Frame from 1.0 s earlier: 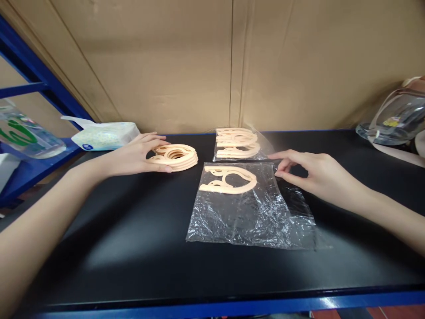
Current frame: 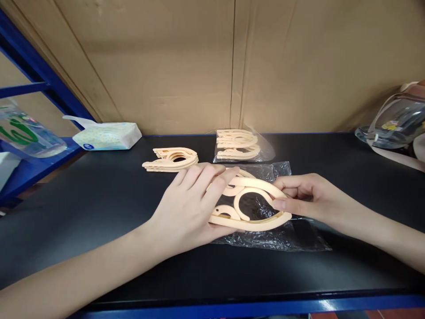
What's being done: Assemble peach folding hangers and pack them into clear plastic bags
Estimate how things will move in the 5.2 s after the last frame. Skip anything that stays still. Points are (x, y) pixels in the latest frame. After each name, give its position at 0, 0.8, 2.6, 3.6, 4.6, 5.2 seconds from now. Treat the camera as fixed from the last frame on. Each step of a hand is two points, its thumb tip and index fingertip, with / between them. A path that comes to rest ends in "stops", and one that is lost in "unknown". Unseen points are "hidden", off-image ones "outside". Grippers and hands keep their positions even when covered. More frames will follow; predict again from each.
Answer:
peach folding hanger: (249, 202) (251, 195) (259, 212) (239, 213) (236, 213) (236, 213)
left hand: (245, 221)/(238, 172) (243, 224)/(234, 173) (209, 234)/(224, 182) (209, 233)/(222, 180) (204, 194)/(211, 156) (186, 172)/(184, 146)
right hand: (268, 204)/(272, 213) (267, 222)/(260, 176) (287, 224)/(289, 203) (270, 216)/(283, 195) (277, 186)/(295, 181) (280, 181)/(299, 176)

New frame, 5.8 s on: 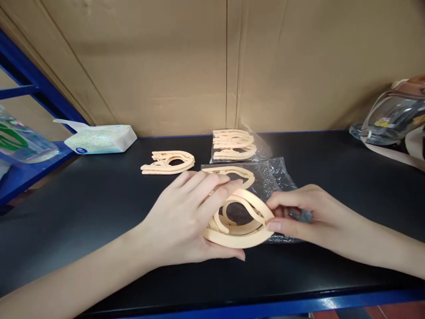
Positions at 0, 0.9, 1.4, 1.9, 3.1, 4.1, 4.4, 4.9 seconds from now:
clear plastic bag: (259, 195) (259, 195) (259, 195) (259, 195) (259, 195) (259, 195) (259, 195) (249, 207)
peach folding hanger: (236, 217) (244, 200) (242, 216) (251, 229) (253, 205) (253, 198) (267, 179) (297, 174)
left hand: (246, 255)/(244, 184) (229, 215)/(233, 176) (233, 223)/(236, 184) (237, 233)/(239, 196) (226, 222)/(247, 180) (236, 226)/(239, 185) (230, 217)/(229, 160) (210, 184)/(219, 170)
right hand: (266, 224)/(272, 229) (263, 222)/(247, 173) (262, 211)/(248, 179) (261, 262)/(241, 208) (264, 198)/(264, 203) (262, 227)/(249, 174) (277, 202)/(270, 146) (302, 186)/(285, 149)

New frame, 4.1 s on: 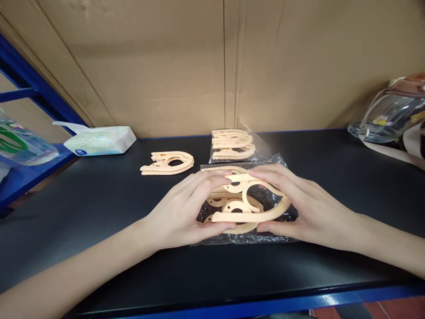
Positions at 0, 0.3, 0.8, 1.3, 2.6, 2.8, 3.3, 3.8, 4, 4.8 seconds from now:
peach folding hanger: (251, 198) (264, 178) (294, 172) (286, 177) (234, 185) (235, 184) (233, 183) (231, 178) stops
peach folding hanger: (167, 161) (167, 161) (167, 161) (167, 161) (167, 161) (167, 161) (167, 161) (168, 162) (167, 161) (236, 198)
left hand: (235, 225)/(236, 185) (229, 217)/(227, 160) (209, 184)/(217, 170) (198, 179)/(217, 175) (206, 179)/(211, 179) (205, 176)/(210, 175) (217, 199)/(222, 178) (182, 174)/(176, 144) (180, 171)/(177, 152) (236, 224)/(231, 172)
right hand: (260, 226)/(246, 173) (274, 201)/(267, 145) (300, 184)/(283, 148) (297, 192)/(276, 155) (258, 192)/(250, 161) (257, 193)/(251, 161) (254, 196)/(249, 165) (273, 171)/(259, 152) (287, 163)/(271, 141) (262, 199)/(264, 205)

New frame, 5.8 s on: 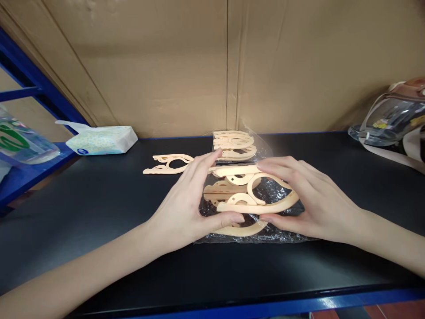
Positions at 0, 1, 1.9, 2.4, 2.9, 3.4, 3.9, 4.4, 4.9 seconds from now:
peach folding hanger: (256, 189) (313, 160) (268, 210) (246, 213) (240, 212) stops
peach folding hanger: (169, 164) (169, 164) (169, 164) (169, 164) (169, 164) (169, 164) (169, 164) (173, 162) (227, 173)
left hand: (241, 212)/(226, 155) (204, 240)/(230, 183) (203, 227)/(227, 182) unknown
right hand: (263, 215)/(256, 170) (315, 171)/(308, 122) (295, 221)/(263, 168) (279, 226)/(251, 173) (275, 217)/(250, 174) (276, 218)/(250, 176) (278, 216)/(252, 178) (286, 190)/(262, 167) (277, 181)/(270, 182)

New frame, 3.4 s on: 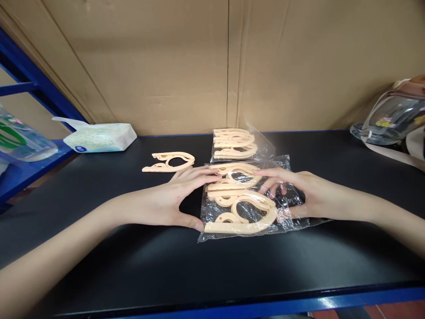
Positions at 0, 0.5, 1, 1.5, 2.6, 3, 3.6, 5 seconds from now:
peach folding hanger: (169, 162) (169, 162) (172, 160) (227, 172) (251, 185) (253, 182) (253, 184) (320, 180)
left hand: (204, 226)/(225, 179) (184, 188)/(192, 153) (174, 168)/(170, 146) (214, 192)/(220, 150) (234, 218)/(234, 164) (229, 205)/(233, 161) (229, 206)/(231, 166) (224, 211)/(229, 171)
right hand: (276, 218)/(251, 174) (279, 216)/(253, 177) (287, 189)/(262, 166) (279, 180)/(271, 180) (278, 189)/(266, 198) (278, 190)/(262, 193) (276, 190)/(263, 196) (323, 191)/(297, 143)

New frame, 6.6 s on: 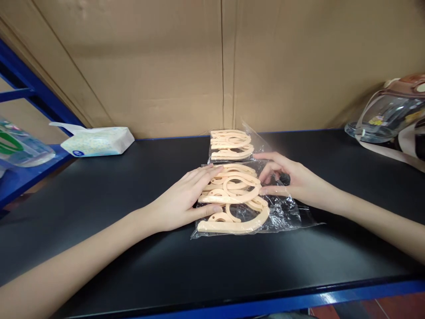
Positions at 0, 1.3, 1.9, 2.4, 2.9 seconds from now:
left hand: (222, 209)/(225, 169) (277, 237)/(281, 183) (275, 233)/(286, 206) (274, 229)/(285, 218) (271, 214)/(260, 205)
right hand: (258, 193)/(250, 160) (269, 186)/(257, 146) (258, 190)/(245, 163) (259, 186)/(244, 167) (258, 193)/(244, 170)

